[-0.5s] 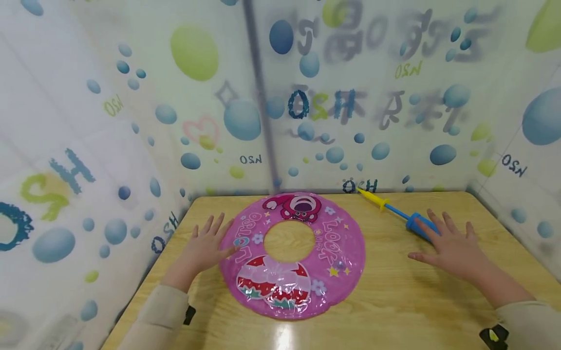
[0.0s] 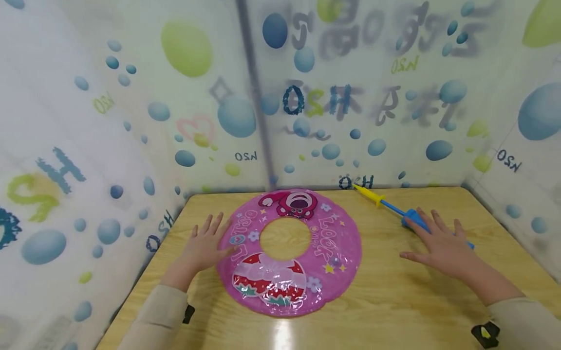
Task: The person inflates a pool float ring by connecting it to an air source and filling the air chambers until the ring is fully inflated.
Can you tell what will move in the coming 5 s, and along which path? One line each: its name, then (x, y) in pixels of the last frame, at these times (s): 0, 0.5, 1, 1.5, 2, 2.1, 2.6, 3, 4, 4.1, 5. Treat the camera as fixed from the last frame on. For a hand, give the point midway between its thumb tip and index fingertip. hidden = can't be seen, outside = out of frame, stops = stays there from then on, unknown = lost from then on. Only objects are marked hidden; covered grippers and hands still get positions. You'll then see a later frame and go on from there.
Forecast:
left hand: (230, 233) (236, 236) (257, 247) (283, 254) (304, 259) (307, 260) unknown
right hand: (399, 234) (391, 237) (370, 242) (349, 250) (336, 260) (334, 261) (331, 265) (328, 271) (327, 268) stops

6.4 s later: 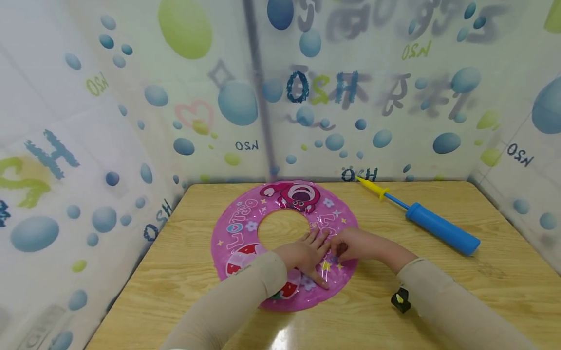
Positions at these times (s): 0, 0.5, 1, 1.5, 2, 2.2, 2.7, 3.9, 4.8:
right hand: (330, 259) (332, 261) (333, 262) (335, 262) (346, 266) (352, 266) (376, 259) (436, 242) (450, 253)

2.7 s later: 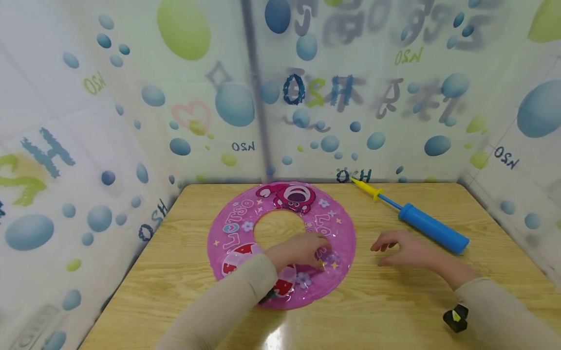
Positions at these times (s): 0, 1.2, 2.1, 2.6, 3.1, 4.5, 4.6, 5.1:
blue hand pump with yellow nozzle: (417, 219) (416, 219) (417, 221) (418, 210) (432, 211) (444, 247) stops
right hand: (370, 258) (427, 241) (441, 252) (446, 226) (479, 216) (518, 225) (517, 226) (512, 224)

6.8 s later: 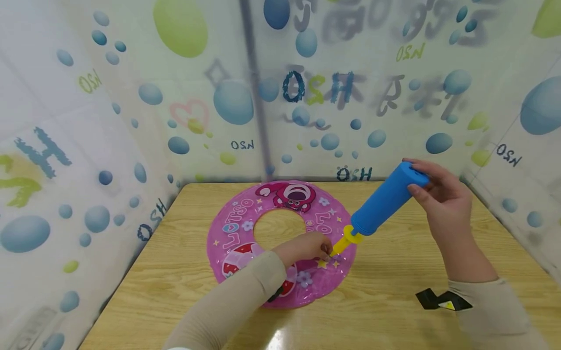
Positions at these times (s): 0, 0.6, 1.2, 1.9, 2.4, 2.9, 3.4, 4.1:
blue hand pump with yellow nozzle: (381, 205) (373, 209) (363, 214) (352, 217) (373, 233) (396, 248) (405, 260) (391, 260)
left hand: (326, 258) (326, 259) (326, 258) (326, 258) (326, 259) (326, 258) (325, 259) (314, 260)
right hand: (408, 176) (393, 185) (377, 193) (363, 203) (393, 220) (428, 240) (444, 264) (429, 259)

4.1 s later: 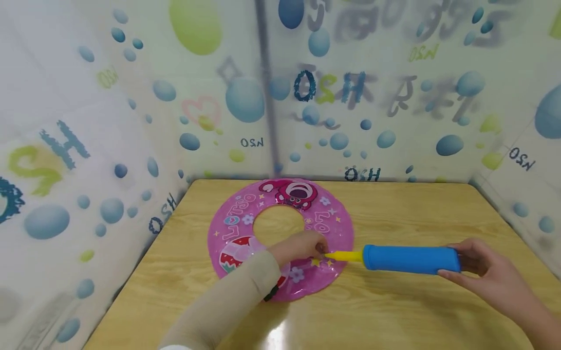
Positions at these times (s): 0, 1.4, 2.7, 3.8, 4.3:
pink inflatable swim ring: (280, 240) (268, 236) (268, 236) (257, 234) (258, 234)
blue hand pump with yellow nozzle: (400, 260) (380, 257) (405, 252) (421, 253) (398, 257)
left hand: (321, 257) (337, 256) (350, 254) (330, 254) (332, 257)
right hand: (438, 260) (419, 258) (461, 244) (484, 244) (450, 255)

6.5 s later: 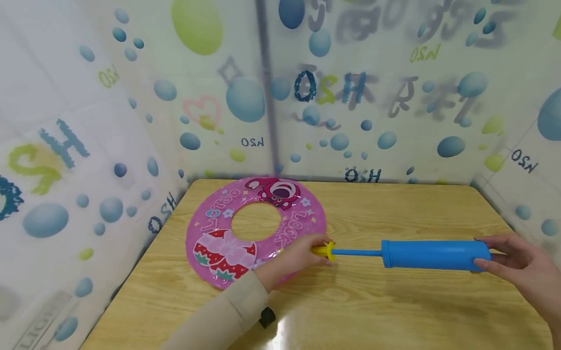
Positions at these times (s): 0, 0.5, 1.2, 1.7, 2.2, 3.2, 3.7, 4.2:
blue hand pump with yellow nozzle: (408, 254) (377, 253) (377, 253) (406, 251) (423, 251) (370, 255) (372, 253) (399, 252)
right hand: (471, 250) (421, 252) (423, 253) (467, 248) (493, 243) (412, 255) (415, 253) (454, 248)

